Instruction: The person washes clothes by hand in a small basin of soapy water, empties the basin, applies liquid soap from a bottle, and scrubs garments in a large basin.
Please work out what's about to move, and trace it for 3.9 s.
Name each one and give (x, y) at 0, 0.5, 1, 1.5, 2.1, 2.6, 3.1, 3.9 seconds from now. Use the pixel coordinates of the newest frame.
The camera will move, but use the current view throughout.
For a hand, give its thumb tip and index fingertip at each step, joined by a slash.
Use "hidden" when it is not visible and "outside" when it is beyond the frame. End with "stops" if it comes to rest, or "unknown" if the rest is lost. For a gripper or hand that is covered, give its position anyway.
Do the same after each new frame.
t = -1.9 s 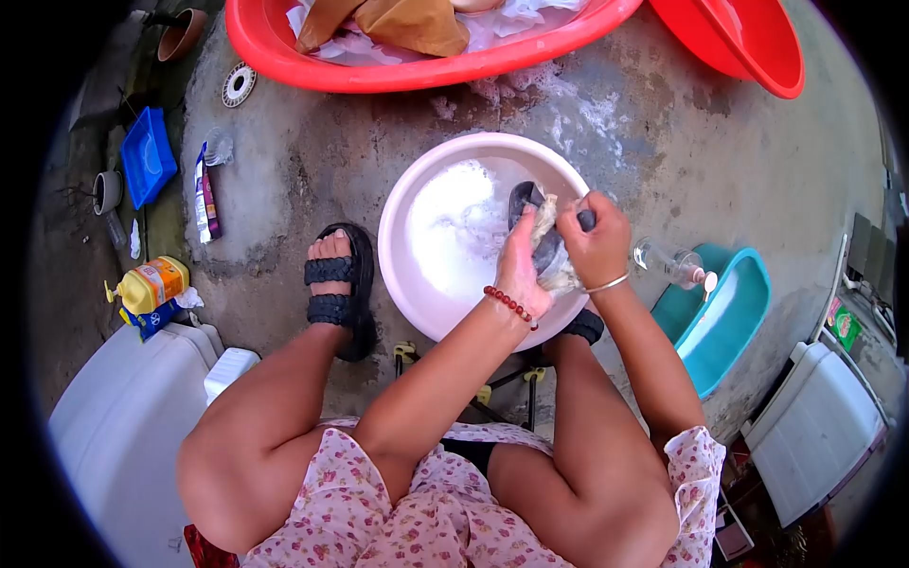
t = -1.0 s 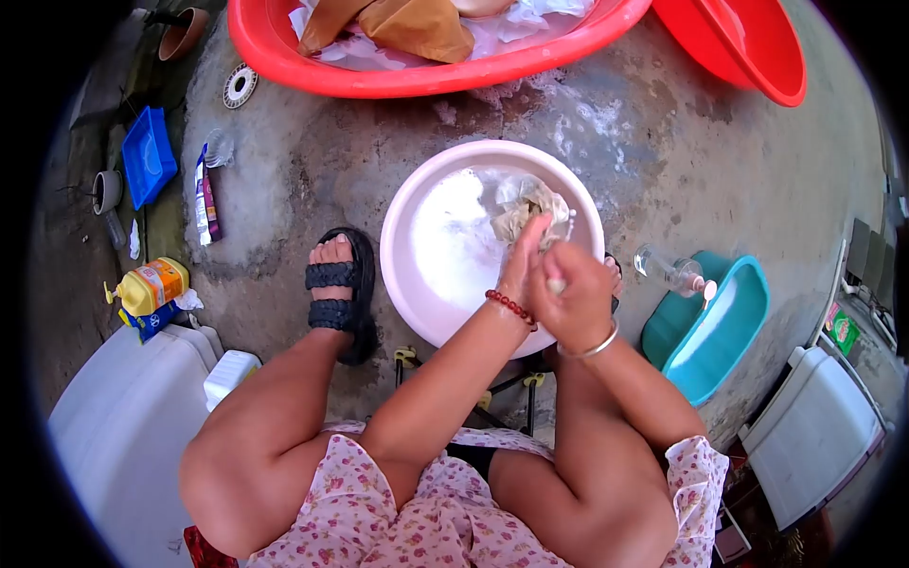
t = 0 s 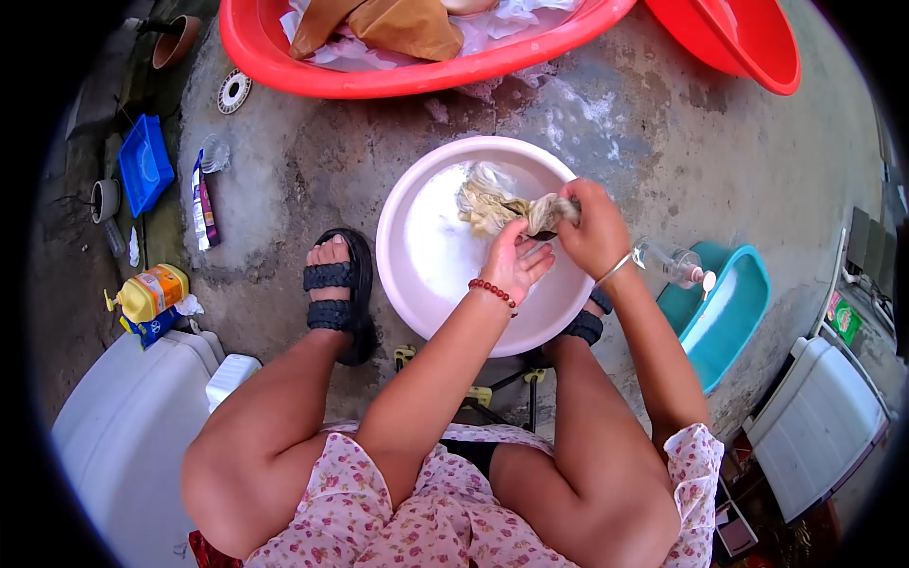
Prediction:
beige garment with dark gray band: (523, 212) (540, 220) (542, 235) (522, 205) (553, 244) (557, 233) (511, 208) (526, 202)
left hand: (521, 218)/(535, 222) (536, 215)/(557, 220) (545, 223)/(567, 218) (523, 200)/(550, 221) (560, 214)/(576, 219) (538, 204)/(555, 200) (523, 219)/(550, 229) (517, 196)/(544, 202)
right hand: (567, 214)/(567, 192) (541, 252)/(560, 271) (568, 212)/(574, 223) (540, 247)/(547, 235) (567, 207)/(577, 218) (579, 208)/(579, 213) (524, 259)/(547, 270) (582, 214)/(576, 209)

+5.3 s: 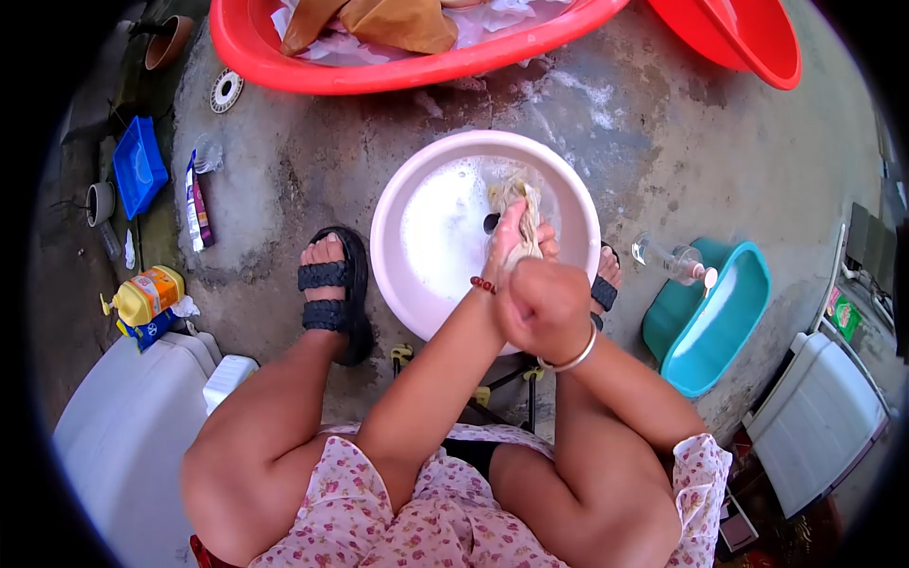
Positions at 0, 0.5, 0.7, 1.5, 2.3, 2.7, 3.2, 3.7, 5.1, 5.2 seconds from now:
beige garment with dark gray band: (527, 224) (510, 209) (540, 220) (558, 218) (542, 245) (541, 249) (493, 204) (516, 238) (530, 236) (521, 213)
left hand: (514, 202)/(535, 221) (520, 196)/(543, 207) (541, 204)/(566, 210) (556, 192)/(577, 190) (530, 211)/(544, 208) (517, 211)/(537, 206) (474, 203)/(469, 195) (518, 204)/(538, 201) (523, 211)/(549, 211) (510, 204)/(538, 213)
right hand: (512, 279)/(531, 294) (503, 279)/(529, 287) (562, 196)/(577, 218) (591, 198)/(599, 205) (551, 213)/(564, 219) (560, 211)/(569, 225) (527, 235)/(517, 204) (506, 223)/(516, 211) (544, 208)/(553, 212) (521, 243)/(532, 247)

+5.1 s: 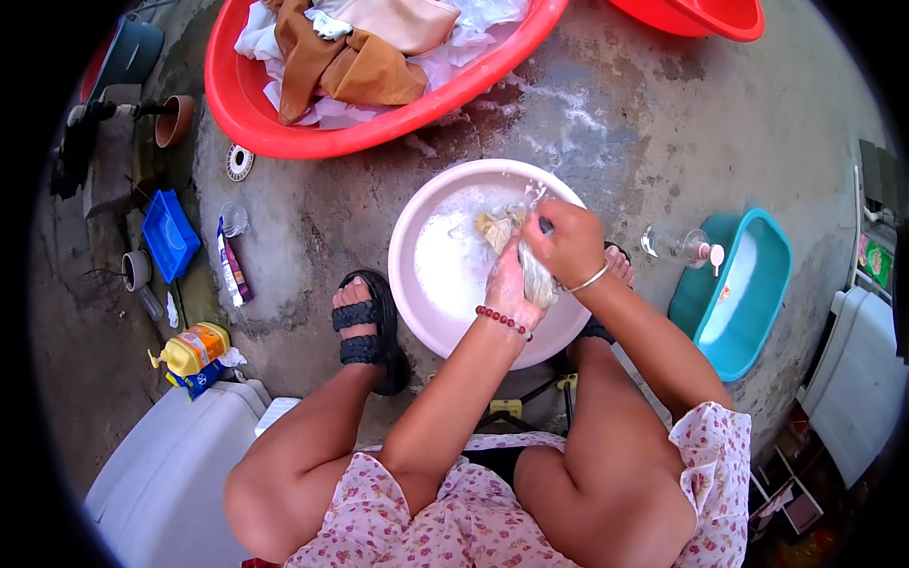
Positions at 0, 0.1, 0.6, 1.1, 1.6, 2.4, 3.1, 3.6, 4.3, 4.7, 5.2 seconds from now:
beige garment with dark gray band: (523, 250) (507, 231) (506, 240) (512, 230) (511, 227) (525, 231) (520, 221) (510, 238) (496, 241) (524, 224) (492, 231)
left hand: (513, 228)/(537, 223) (500, 224)/(526, 227) (501, 228)/(527, 228) (503, 226)/(525, 231) (503, 231)/(529, 234) (543, 235)/(543, 219) (526, 211)/(550, 221) (485, 207)/(518, 204) (484, 207)/(503, 209) (489, 205)/(481, 191) (499, 315)/(512, 304)
right hand: (528, 222)/(538, 224) (507, 258)/(519, 259) (499, 264)/(509, 266) (543, 222)/(551, 213) (527, 241)/(540, 245) (559, 214)/(537, 221) (524, 297)/(520, 280) (529, 272)/(528, 221) (473, 300)/(494, 306) (557, 213)/(569, 225) (524, 271)/(510, 248)

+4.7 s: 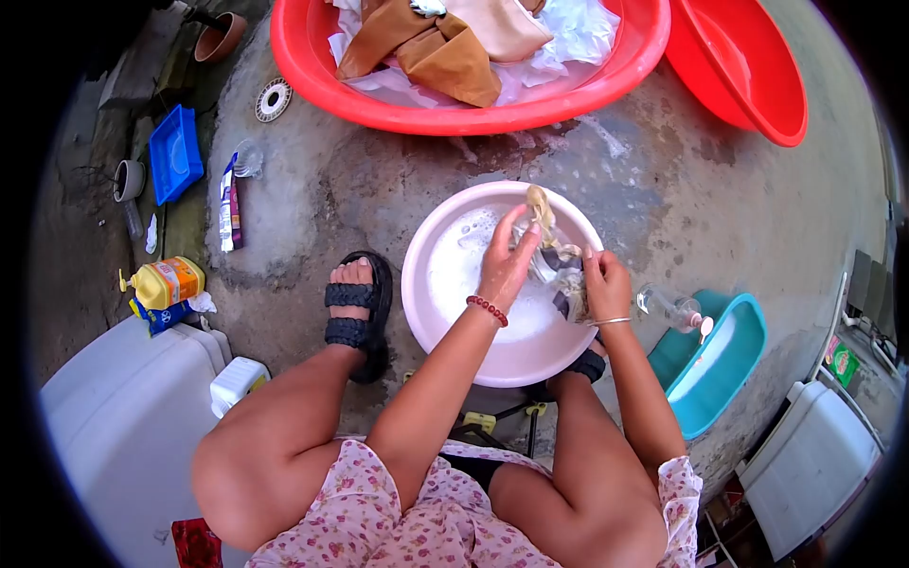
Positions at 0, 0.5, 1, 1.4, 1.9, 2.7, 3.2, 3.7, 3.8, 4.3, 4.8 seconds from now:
beige garment with dark gray band: (554, 256) (511, 250) (518, 254) (510, 277) (517, 281) (509, 264) (520, 286) (536, 247) (534, 269) (544, 265) (527, 276)
left hand: (532, 229)/(524, 212) (496, 332)/(509, 325) (497, 255)/(490, 241) (499, 244)/(513, 244) (501, 243)/(488, 234) (486, 238)/(474, 224) (502, 243)/(520, 248) (529, 259)/(548, 272) (520, 245)/(551, 257) (526, 247)/(546, 249) (520, 258)/(542, 259)
right hand: (585, 253)/(590, 267) (530, 297)/(523, 272) (523, 293)/(524, 267) (529, 256)/(533, 261) (529, 274)/(519, 261) (532, 276)/(532, 261) (540, 262)/(549, 256) (555, 266)/(556, 248) (531, 299)/(530, 276) (531, 291)/(545, 285) (530, 273)/(541, 272)

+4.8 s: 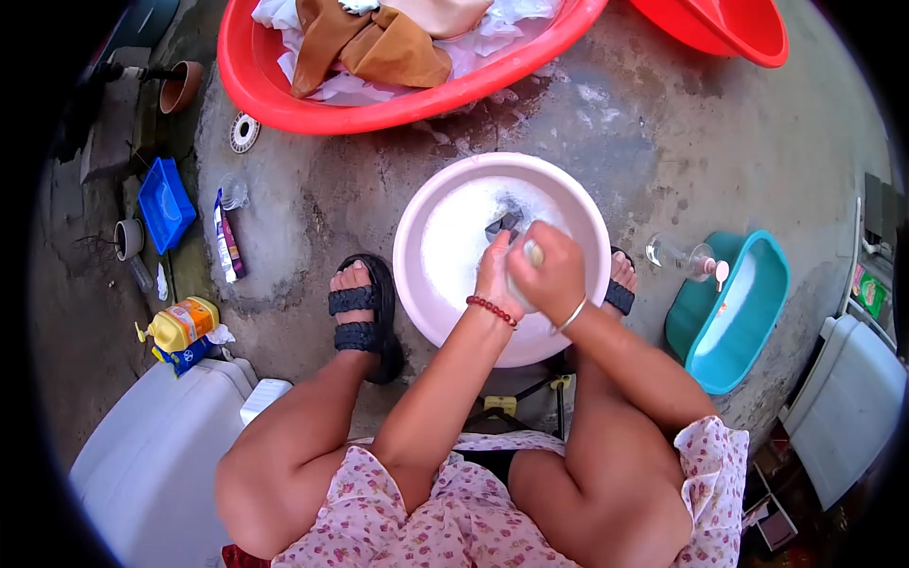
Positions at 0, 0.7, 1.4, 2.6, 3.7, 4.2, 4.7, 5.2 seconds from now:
beige garment with dark gray band: (514, 248) (531, 214) (527, 248) (525, 243) (514, 226) (493, 210) (506, 257) (500, 226)
left hand: (506, 231)/(529, 228) (522, 210)/(513, 196) (524, 232)/(540, 227) (522, 224)/(544, 223) (517, 210)/(524, 229) (485, 264)/(491, 254) (501, 228)/(493, 216) (481, 205)/(467, 188)
right hand: (513, 245)/(525, 242) (546, 213)/(551, 217) (540, 215)/(552, 224) (535, 232)/(551, 237) (521, 283)/(522, 273) (523, 247)/(514, 227) (487, 294)/(491, 295) (521, 261)/(522, 239)

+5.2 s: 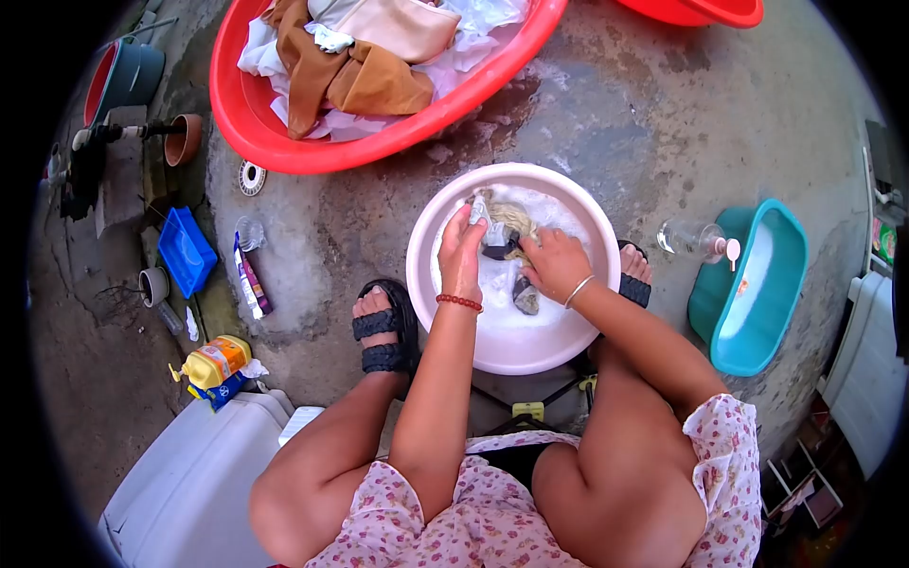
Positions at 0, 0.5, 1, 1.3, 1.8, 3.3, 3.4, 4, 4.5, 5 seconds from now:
beige garment with dark gray band: (506, 236) (504, 249) (510, 253) (513, 267) (517, 242) (511, 260) (506, 268) (494, 231) (497, 254) (532, 265)
left hand: (482, 219)/(468, 204) (494, 233)/(508, 232) (477, 231)/(479, 232) (500, 254)/(505, 235) (472, 247)/(462, 239) (494, 237)/(517, 244) (495, 234)/(518, 239) (455, 225)/(445, 212) (497, 229)/(517, 220) (508, 230)/(533, 222)
right hand: (532, 267)/(530, 246) (485, 300)/(488, 291) (532, 262)/(532, 247) (466, 323)/(477, 317) (554, 263)/(551, 245) (512, 297)/(513, 276) (502, 324)/(498, 305) (545, 268)/(534, 244) (481, 254)/(500, 255) (524, 220)/(536, 220)

